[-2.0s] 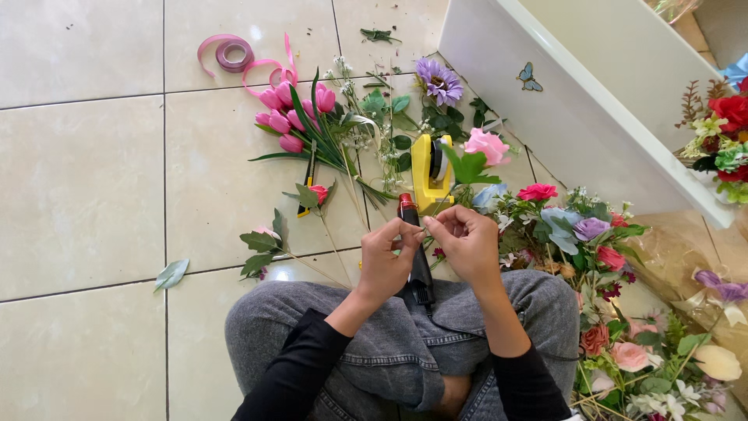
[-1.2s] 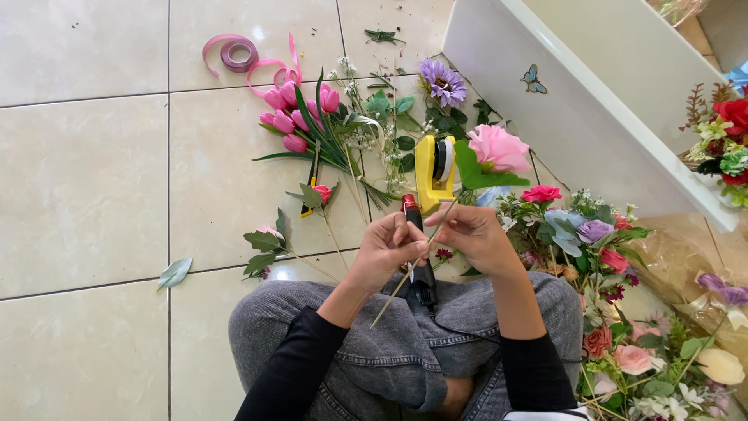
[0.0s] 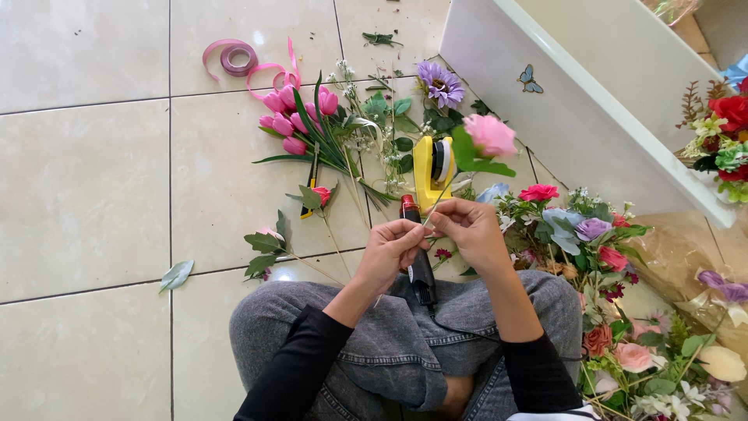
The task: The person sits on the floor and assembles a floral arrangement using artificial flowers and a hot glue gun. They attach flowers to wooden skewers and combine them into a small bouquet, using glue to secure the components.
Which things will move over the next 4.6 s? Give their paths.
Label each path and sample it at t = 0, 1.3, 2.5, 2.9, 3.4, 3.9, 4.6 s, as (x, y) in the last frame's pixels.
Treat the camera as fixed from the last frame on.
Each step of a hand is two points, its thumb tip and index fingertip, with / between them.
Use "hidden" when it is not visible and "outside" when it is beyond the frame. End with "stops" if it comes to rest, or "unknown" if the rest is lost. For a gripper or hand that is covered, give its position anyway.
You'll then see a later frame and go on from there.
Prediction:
light pink rose on a skewer: (490, 136) (493, 136) (492, 132) (427, 115) (433, 112) (431, 117) (464, 115)
left hand: (422, 226)/(426, 230) (424, 225)/(428, 237) (424, 227)/(430, 237) (396, 212)/(405, 214) (402, 213)/(406, 215) (402, 214)/(407, 217) (412, 218)/(417, 220)
right hand: (427, 214)/(430, 214) (425, 223)/(426, 206) (431, 212)/(428, 210) (451, 186)/(455, 181) (447, 176)/(448, 183) (433, 209)/(436, 213) (422, 210)/(425, 218)

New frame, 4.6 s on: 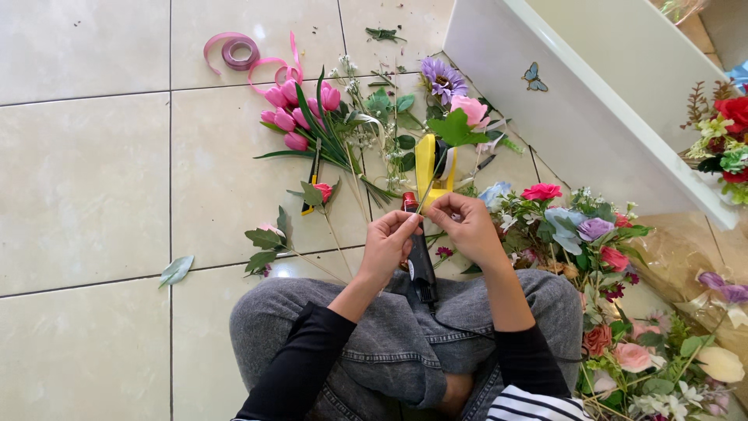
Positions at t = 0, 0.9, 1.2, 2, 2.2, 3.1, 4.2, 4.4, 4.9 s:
light pink rose on a skewer: (469, 112) (491, 114) (482, 107) (511, 117) (504, 112) (508, 114) (480, 90) (489, 99) (415, 136)
left hand: (415, 216)/(420, 218) (415, 214)/(420, 217) (416, 215)/(426, 225) (425, 222)/(430, 230) (422, 219)/(429, 231) (427, 225)/(427, 227) (419, 218)/(429, 233) (419, 216)/(423, 222) (415, 216)/(417, 212)
right hand: (426, 208)/(428, 216) (426, 216)/(426, 212) (419, 211)/(424, 208) (425, 221)/(426, 203) (426, 220)/(430, 197) (426, 216)/(427, 203) (423, 208)/(421, 214) (419, 212)/(423, 217) (397, 246)/(410, 250)

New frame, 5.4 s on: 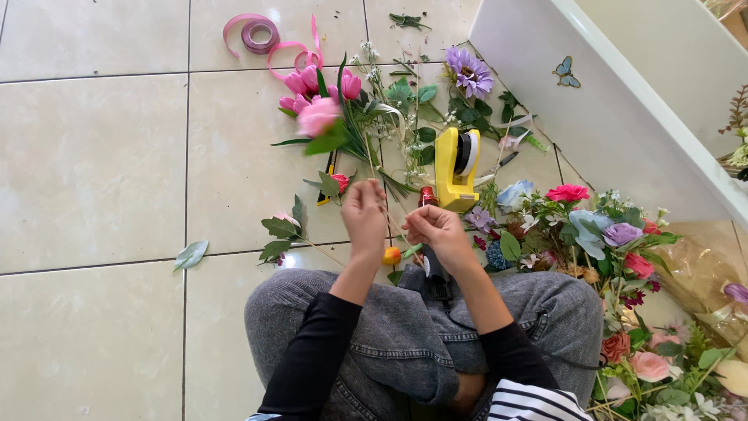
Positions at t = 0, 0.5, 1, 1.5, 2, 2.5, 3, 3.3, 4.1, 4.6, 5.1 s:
light pink rose on a skewer: (318, 116) (157, 114) (205, 103) (193, 109) (364, 146) (382, 209) (369, 213) (367, 189) (378, 134) (391, 120) (355, 115)
peach rose on a skewer: (286, 221) (305, 194) (319, 174) (324, 176) (412, 175) (424, 234) (420, 213) (416, 184) (434, 137) (445, 134) (393, 119)
coral red rose on a skewer: (339, 182) (339, 182) (351, 174) (352, 174) (444, 157) (441, 188) (403, 179) (398, 158) (418, 116) (434, 115) (411, 119)
left hand: (368, 184)/(382, 187) (250, 179)/(246, 167) (274, 176)/(271, 164) (271, 175)/(265, 164) (380, 203)/(384, 192) (390, 227)/(387, 228) (381, 232)/(386, 223) (403, 228)/(391, 230) (402, 210)/(405, 211) (396, 198)/(405, 204) (394, 194)/(393, 196)
right hand: (409, 215)/(407, 219) (342, 259)/(344, 255) (343, 235)/(348, 239) (342, 239)/(344, 236) (388, 217)/(393, 216) (422, 249)/(420, 245) (412, 241)/(407, 246) (396, 234)/(392, 237) (392, 224)/(389, 230) (485, 255)/(482, 254) (575, 244)/(576, 245)

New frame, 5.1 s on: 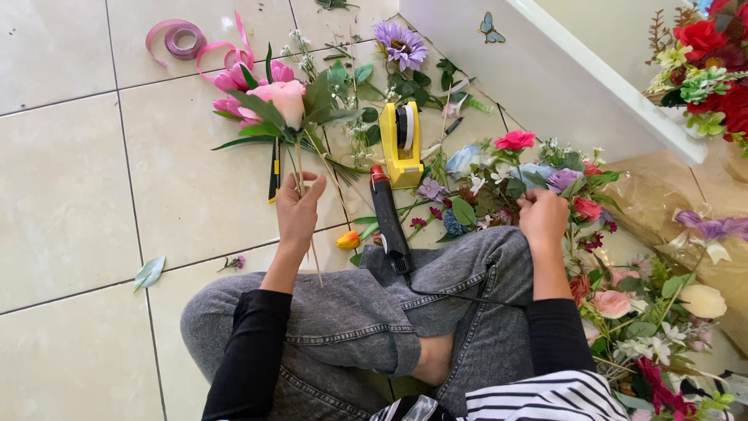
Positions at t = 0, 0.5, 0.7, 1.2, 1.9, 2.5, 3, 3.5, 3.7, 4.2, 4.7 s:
light pink rose on a skewer: (259, 105) (235, 112) (262, 111) (251, 94) (254, 95) (289, 107) (336, 141) (250, 130) (265, 153) (273, 175) hidden
peach rose on a skewer: (284, 102) (255, 123) (277, 115) (268, 98) (273, 97) (304, 116) (360, 163) (273, 157) (283, 167) (286, 183) (286, 198)
coral red rose on a skewer: (312, 99) (289, 107) (310, 108) (299, 93) (301, 90) (336, 119) hidden hidden hidden (261, 153) (244, 158)
hot pink rose with green sprigs on a skewer: (514, 141) (481, 142) (402, 176) (349, 145) (349, 163) (348, 214) (331, 239) (320, 244) (320, 244) (320, 244) (321, 250)
black heat gun with red nozzle: (388, 220) (388, 220) (388, 220) (382, 219) (413, 218) (441, 306) (417, 294) (415, 291) stops
left hand: (319, 178)/(318, 181) (335, 190)/(329, 190) (344, 200)/(339, 187) (328, 185)/(324, 178) (321, 177)/(318, 174) (326, 205)/(325, 205) (322, 202)/(312, 208) (220, 190)/(220, 201) (223, 203)/(233, 209) (228, 209)/(216, 196) (313, 250)/(314, 222)
right hand: (522, 200)/(523, 201) (400, 193)/(400, 194) (335, 202)/(338, 209) (369, 224)/(380, 197) (423, 269)/(408, 198) (463, 380)/(445, 282) (446, 355)/(423, 278) (448, 348)/(425, 274) (447, 340)/(421, 276) stops

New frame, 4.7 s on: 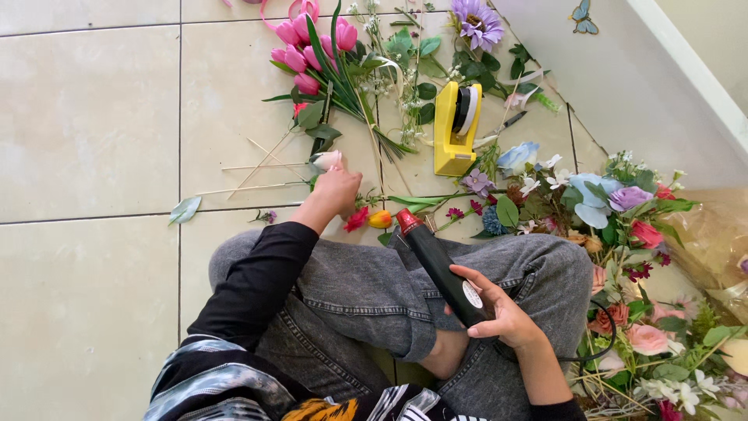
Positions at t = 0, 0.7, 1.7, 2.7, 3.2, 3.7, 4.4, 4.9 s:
hot pink rose with green sprigs on a skewer: (356, 219) (362, 190) (365, 193) (356, 193) stops
black heat gun with red nozzle: (445, 274) (449, 272) (419, 302) (411, 304) (412, 304) (409, 318) (403, 313) (398, 314)
left hand: (347, 218)/(352, 190) (353, 189)/(359, 155) (368, 185)/(374, 153) (360, 155)/(368, 154) (364, 187)/(368, 159) (361, 153)/(367, 159) stops
right hand: (468, 333)/(450, 268) (468, 342)/(457, 271) (427, 381)/(426, 293) (416, 391)/(416, 295) (419, 394)/(419, 296) (421, 401)/(415, 301) (415, 400)/(410, 301) (408, 394)/(404, 300)

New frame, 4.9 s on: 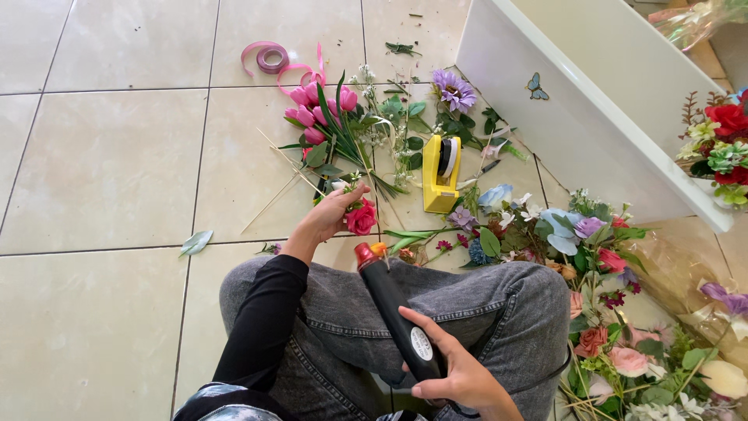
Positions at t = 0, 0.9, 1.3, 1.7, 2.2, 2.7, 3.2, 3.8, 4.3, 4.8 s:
black heat gun with red nozzle: (399, 316) (396, 321) (408, 308) (401, 318) (406, 312) (407, 309) (411, 304) (408, 306) (480, 249) (472, 231)
left hand: (365, 184)/(369, 192) (367, 185)/(371, 191) (367, 185)/(370, 191) (368, 187)/(368, 191) (369, 187)/(366, 191) (368, 187)/(367, 192) (369, 189)/(366, 191) (367, 189)/(367, 193) (370, 191)/(367, 193) (369, 204)/(366, 191)
right hand: (408, 386)/(403, 307) (413, 388)/(400, 313) (414, 383)/(408, 305) (417, 387)/(406, 311) (418, 385)/(408, 307) (417, 380)/(410, 303) (417, 378)/(413, 300) (415, 382)/(411, 302) (459, 304)/(472, 250) (450, 271)/(463, 234)

